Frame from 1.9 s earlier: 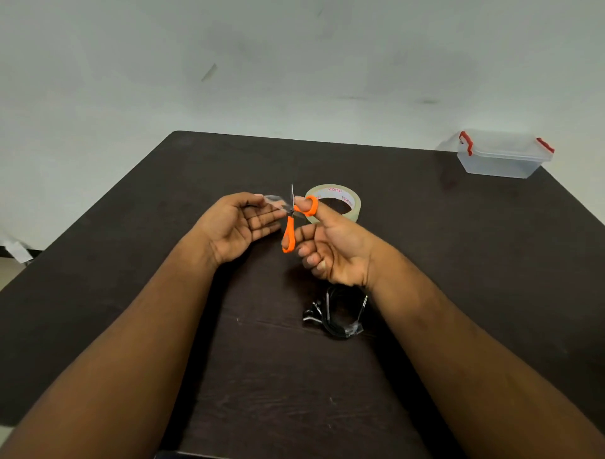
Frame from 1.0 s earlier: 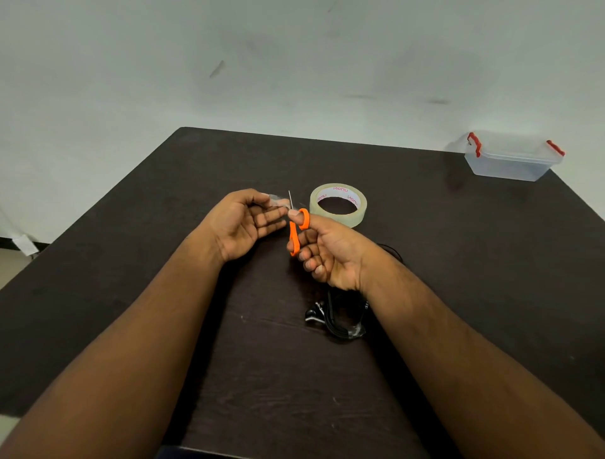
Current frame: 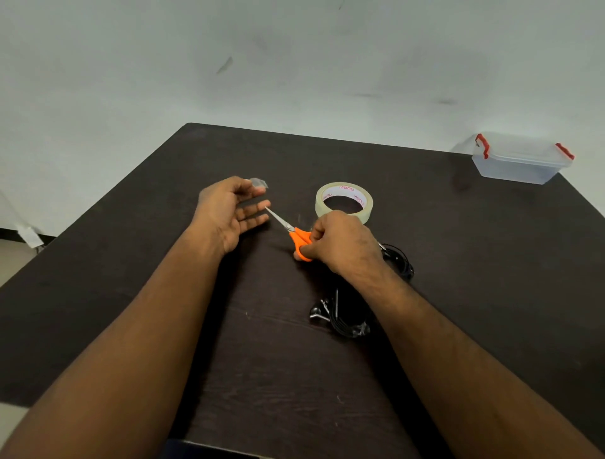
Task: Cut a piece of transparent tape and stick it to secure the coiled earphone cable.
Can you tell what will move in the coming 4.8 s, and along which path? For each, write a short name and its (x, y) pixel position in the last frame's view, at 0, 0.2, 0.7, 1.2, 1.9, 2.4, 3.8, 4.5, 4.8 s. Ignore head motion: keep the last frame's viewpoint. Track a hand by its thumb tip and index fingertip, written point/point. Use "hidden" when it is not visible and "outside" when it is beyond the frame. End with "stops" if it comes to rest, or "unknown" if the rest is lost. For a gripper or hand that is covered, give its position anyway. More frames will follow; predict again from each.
orange-handled scissors: (295, 234) (290, 234) (277, 251) stops
piece of transparent tape: (258, 184) (258, 182) (288, 177) (309, 189) (389, 179) (399, 207) (373, 198) (349, 202) (351, 201)
coiled black earphones: (394, 264) (394, 264) (394, 264) (394, 264) (394, 264) (394, 264) (341, 197) (350, 216) (350, 216)
left hand: (250, 186)/(259, 187) (253, 183)/(259, 182) (280, 183)/(285, 188) (301, 190)/(305, 192) (314, 202)/(314, 204) (379, 274)/(391, 260) (325, 194)/(334, 195) (336, 207)/(342, 201) (343, 207)/(341, 198)
right hand: (297, 253)/(320, 248) (303, 245)/(315, 241) (287, 253)/(289, 245) (324, 196)/(320, 190) (408, 186)/(413, 183) (411, 211)/(421, 204) (377, 201)/(391, 198) (355, 208)/(368, 206) (356, 207)/(373, 205)

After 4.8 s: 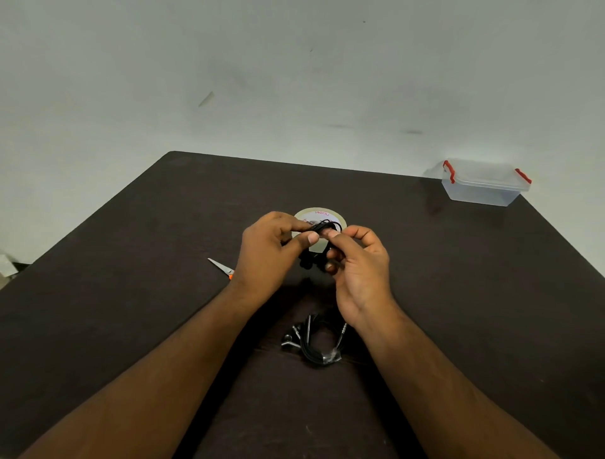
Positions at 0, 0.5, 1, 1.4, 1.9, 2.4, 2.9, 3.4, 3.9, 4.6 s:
coiled black earphones: (318, 243) (316, 244) (311, 242) (307, 243) (316, 257) (317, 258) (310, 262) (317, 255) (319, 255) (313, 260)
left hand: (313, 233)/(311, 225) (313, 233)/(311, 217) (302, 224)/(306, 213) (298, 223)/(304, 214) (311, 242)/(318, 224) (311, 230)/(311, 236) (310, 228)/(285, 214) (314, 242)/(318, 219) (308, 234)/(310, 231) (308, 236)/(322, 239)
right hand: (326, 233)/(341, 231) (321, 233)/(337, 230) (348, 217)/(336, 215) (319, 258)/(319, 209) (326, 237)/(328, 227) (319, 238)/(343, 225) (321, 241)/(316, 227) (325, 238)/(317, 224) (323, 245)/(316, 233) (322, 241)/(322, 233)

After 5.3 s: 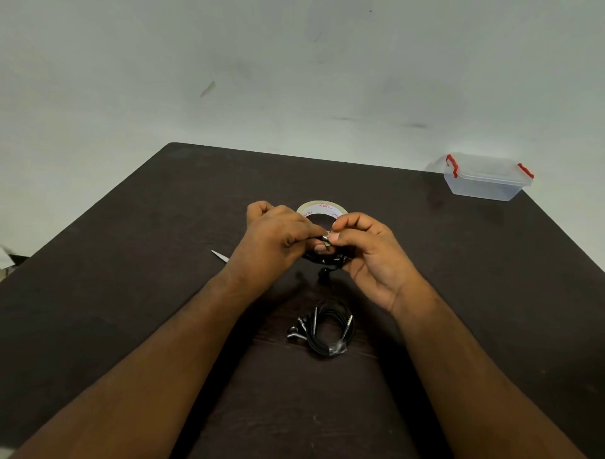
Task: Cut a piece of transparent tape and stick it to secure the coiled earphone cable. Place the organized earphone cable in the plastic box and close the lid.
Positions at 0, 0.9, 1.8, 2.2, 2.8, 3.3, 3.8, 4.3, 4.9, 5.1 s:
piece of transparent tape: (325, 240) (333, 237) (343, 297) (343, 297) (343, 297) (343, 297) (343, 297) hidden hidden hidden
coiled black earphones: (327, 255) (329, 233) (347, 282) stops
clear plastic box with red latches: (486, 182) (486, 182) (486, 182) (486, 182) (487, 182) (476, 245) (445, 417) (443, 412) (443, 401) (443, 401)
clear plastic lid: (489, 168) (489, 168) (489, 168) (489, 168) (493, 169) (488, 228) (461, 421) (468, 420) (506, 393) (537, 297)
left hand: (316, 241)/(325, 233) (317, 236)/(319, 214) (336, 254)/(337, 251) (415, 235)/(399, 198) (424, 222)/(417, 198) (423, 198)/(412, 219) (377, 367)/(388, 362) (362, 375)/(361, 342) (388, 323)/(397, 323) (395, 224)/(396, 250)
right hand: (327, 243)/(334, 227) (336, 244)/(350, 226) (370, 271)/(371, 271) (430, 224)/(431, 220) (464, 182)/(464, 160) (438, 246)/(430, 208) (433, 400)/(409, 311) (479, 416)/(441, 353) (524, 442)/(470, 350) (543, 261)/(503, 255)

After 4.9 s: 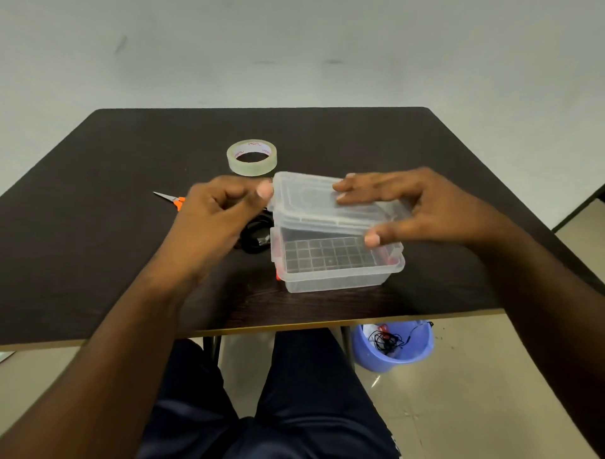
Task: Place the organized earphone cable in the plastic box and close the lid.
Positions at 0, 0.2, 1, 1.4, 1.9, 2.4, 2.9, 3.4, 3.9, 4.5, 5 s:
piece of transparent tape: hidden hidden hidden hidden (288, 137) (340, 95) (338, 144) (349, 233) hidden hidden hidden
coiled black earphones: (275, 200) (275, 200) (275, 200) (266, 196) (285, 149) (326, 120) (326, 167) (360, 248) (351, 244) stops
coiled black earphones: (255, 234) (255, 234) (255, 234) (244, 234) (243, 200) (333, 226) (316, 251) stops
clear plastic lid: (338, 203) (352, 138) (350, 181) (350, 181) (350, 181) (350, 181) (350, 181) (350, 181) (350, 181) (335, 189) (310, 118)
left hand: (269, 184)/(283, 189) (277, 120)/(291, 149) (277, 194)/(277, 191) (258, 220)/(249, 221) (244, 185)/(244, 190) (341, 206)/(342, 203) (315, 224)/(321, 219) (289, 210)/(309, 198) (257, 192)/(269, 186) (243, 205)/(245, 202) (253, 198)/(257, 191)
right hand: (363, 240)/(337, 201) (370, 122)/(356, 131) (317, 177)/(315, 172) (272, 210)/(274, 206) (298, 136)/(295, 140) (352, 94)/(344, 103) (347, 143)/(340, 154) (354, 222)/(348, 232) (311, 193)/(304, 192) (305, 187)/(315, 176) (335, 105)/(310, 101)

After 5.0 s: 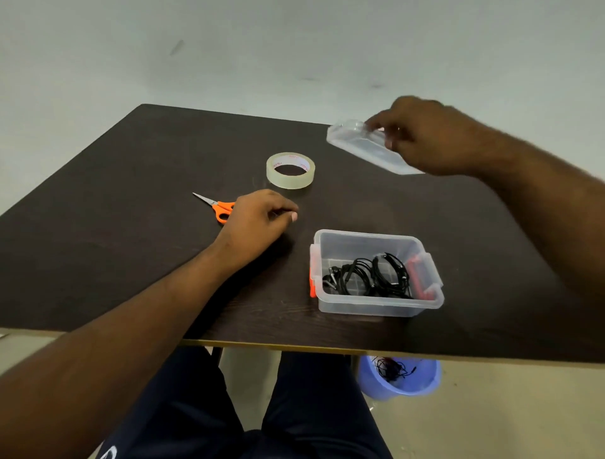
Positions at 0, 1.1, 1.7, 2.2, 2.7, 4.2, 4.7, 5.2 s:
clear plastic box with red latches: (373, 274) (374, 279) (371, 280) (369, 273) (369, 275) (437, 134) (441, 138) (441, 138)
clear plastic lid: (374, 148) (377, 267) (376, 268) (381, 261) (379, 265) (441, 122) stops
left hand: (293, 212)/(298, 206) (322, 305)/(308, 213) (317, 304)/(318, 223) (309, 275)/(316, 221) (313, 284)/(332, 243) (432, 132)/(420, 119) (414, 140)/(392, 112) (248, 222)/(239, 209)
right hand: (391, 135)/(365, 127) (332, 225)/(343, 237) (341, 210)/(355, 230) (404, 237)/(401, 265) (402, 247)/(413, 247) (463, 125)/(463, 121) (450, 125)/(457, 118) (282, 202)/(284, 171)

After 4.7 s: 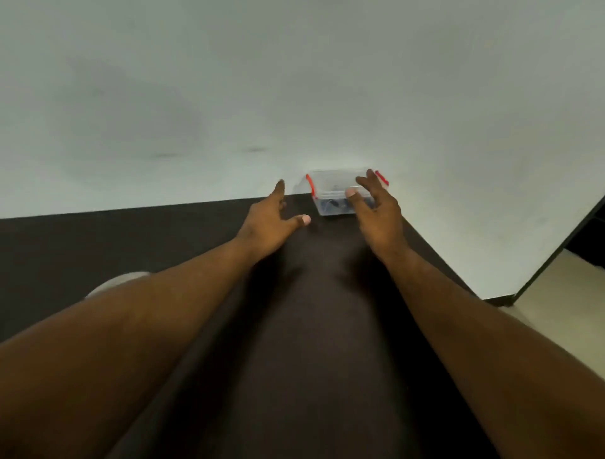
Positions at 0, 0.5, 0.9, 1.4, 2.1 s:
orange-handled scissors: outside outside outside (154, 324) (346, 247)
roll of transparent tape: (120, 286) (120, 286) (147, 306) (288, 248) (383, 234)
left hand: (310, 216)/(278, 181) outside outside (129, 381)/(154, 363) (353, 255)/(351, 260)
right hand: (350, 189)/(357, 176) (68, 413)/(74, 345) (119, 356)/(126, 341) (283, 295)/(283, 288) (389, 250)/(383, 243)

